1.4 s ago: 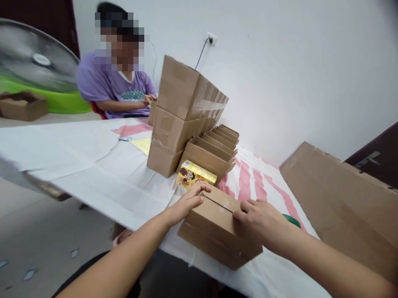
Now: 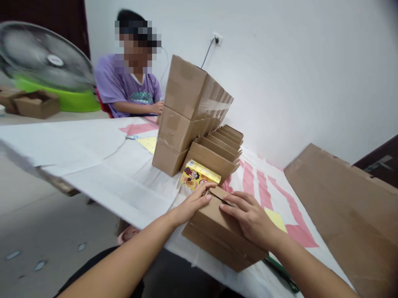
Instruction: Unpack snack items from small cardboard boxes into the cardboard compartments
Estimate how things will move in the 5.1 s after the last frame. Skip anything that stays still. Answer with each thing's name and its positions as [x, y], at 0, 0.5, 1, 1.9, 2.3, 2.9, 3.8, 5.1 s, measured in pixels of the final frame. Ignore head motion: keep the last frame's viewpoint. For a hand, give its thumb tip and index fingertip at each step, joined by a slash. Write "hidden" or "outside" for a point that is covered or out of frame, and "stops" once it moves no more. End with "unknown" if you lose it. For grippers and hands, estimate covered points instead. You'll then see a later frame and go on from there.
right hand: [235, 215]/[222, 208] [235, 211]/[225, 209] [240, 208]/[236, 209] [232, 205]/[231, 205] [234, 205]/[232, 206] [235, 206]/[229, 204] [234, 206]/[228, 208] [237, 208]/[237, 212]

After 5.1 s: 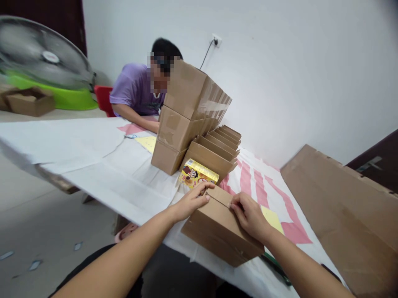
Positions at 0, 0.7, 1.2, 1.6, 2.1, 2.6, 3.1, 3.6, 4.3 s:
small brown cardboard box: [222, 226] [222, 220] [224, 220] [222, 222] [223, 218] [224, 221] [227, 226] [234, 231] [236, 237]
blue snack bag: hidden hidden hidden hidden hidden hidden [233, 241] [233, 241] [223, 241]
left hand: [210, 197]/[214, 187] [210, 196]/[214, 185] [211, 196]/[215, 186] [211, 198]/[211, 182] [210, 191]/[215, 182] [217, 201]/[217, 183] [215, 234]/[219, 183] [216, 235]/[223, 187] [219, 245]/[227, 192]
right hand: [234, 205]/[234, 208] [283, 280]/[293, 291] [290, 257]/[291, 260] [258, 227]/[256, 224] [251, 217]/[246, 200] [267, 236]/[258, 233] [263, 273]/[255, 258] [261, 243]/[256, 242] [227, 247]/[231, 238]

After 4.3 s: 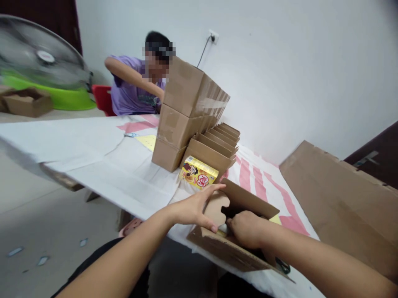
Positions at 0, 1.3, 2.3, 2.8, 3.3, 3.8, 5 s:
small brown cardboard box: [235, 228] [237, 224] [239, 221] [239, 221] [239, 221] [218, 210] [198, 181]
blue snack bag: [223, 231] [267, 198] [246, 148] [255, 152] [321, 223] [266, 239] [256, 235]
left hand: [218, 234]/[226, 186] [220, 206]/[221, 183] [244, 145]/[236, 140] [253, 148]/[245, 144] [210, 193]/[210, 179] [215, 252]/[237, 251] [192, 208]/[203, 198]
right hand: [226, 237]/[231, 230] [278, 191]/[283, 200] [264, 148]/[260, 151] [254, 158]/[254, 147] [319, 227]/[309, 217] [270, 241]/[257, 227] [262, 242]/[256, 228]

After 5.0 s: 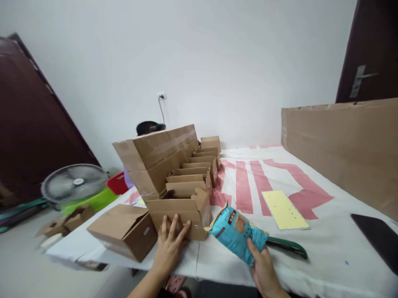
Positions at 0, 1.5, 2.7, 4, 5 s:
small brown cardboard box: [178, 212] [193, 187] [197, 179] stops
blue snack bag: [238, 234] [229, 244] [229, 230] [194, 199] [195, 195]
left hand: [185, 238]/[189, 224] [196, 204]/[201, 193] [215, 234]/[218, 218] [198, 205]/[198, 193] [150, 192]/[148, 189]
right hand: [249, 237]/[249, 225] [243, 246]/[244, 233] unknown

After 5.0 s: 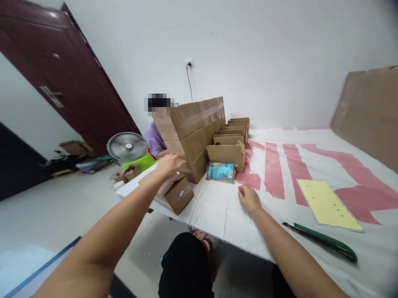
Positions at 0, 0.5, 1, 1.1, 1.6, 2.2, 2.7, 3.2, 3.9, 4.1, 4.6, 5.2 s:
small brown cardboard box: [173, 191] [190, 197] [224, 210] [224, 210] [240, 221] [225, 221] [220, 225] [222, 225] [224, 224] [221, 226] [221, 231] [223, 233]
green utility knife: [322, 240] [322, 240] [322, 240] [319, 239] [305, 233] [242, 188] [222, 196] [285, 215] [285, 251] stops
left hand: [183, 161]/[181, 158] [187, 174]/[181, 169] [222, 182]/[210, 172] [221, 183]/[210, 173] [236, 188]/[233, 179] [214, 180]/[225, 182] [212, 195]/[223, 182] [216, 199]/[224, 184] [216, 189]/[228, 181] [211, 189]/[226, 181] [209, 190]/[225, 181] [214, 188]/[228, 178]
right hand: [240, 193]/[238, 189] [239, 191]/[237, 189] [244, 185]/[245, 183] [252, 194]/[252, 191] [311, 238]/[299, 227] [258, 192]/[247, 179] [241, 196]/[228, 189] [309, 220]/[290, 204] [304, 213]/[303, 211] [264, 189]/[265, 187] [229, 194]/[216, 191] [226, 190]/[219, 190]

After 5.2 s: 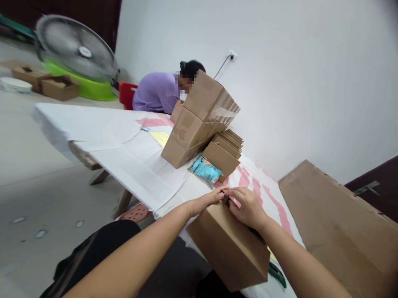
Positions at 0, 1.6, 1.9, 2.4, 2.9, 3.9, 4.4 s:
small brown cardboard box: [229, 243] [235, 238] [234, 237] [234, 235] [241, 232] [240, 229] [238, 224]
left hand: [226, 194]/[233, 189] [223, 190]/[226, 197] [222, 188]/[230, 197] [232, 211]/[235, 205] [235, 225]/[231, 209] [218, 204]/[220, 191] [218, 197]/[218, 187]
right hand: [231, 200]/[224, 196] [278, 270]/[276, 257] [263, 258]/[269, 234] [261, 267]/[264, 270] [256, 273]/[255, 262] [251, 230]/[244, 227] [243, 223]/[244, 230]

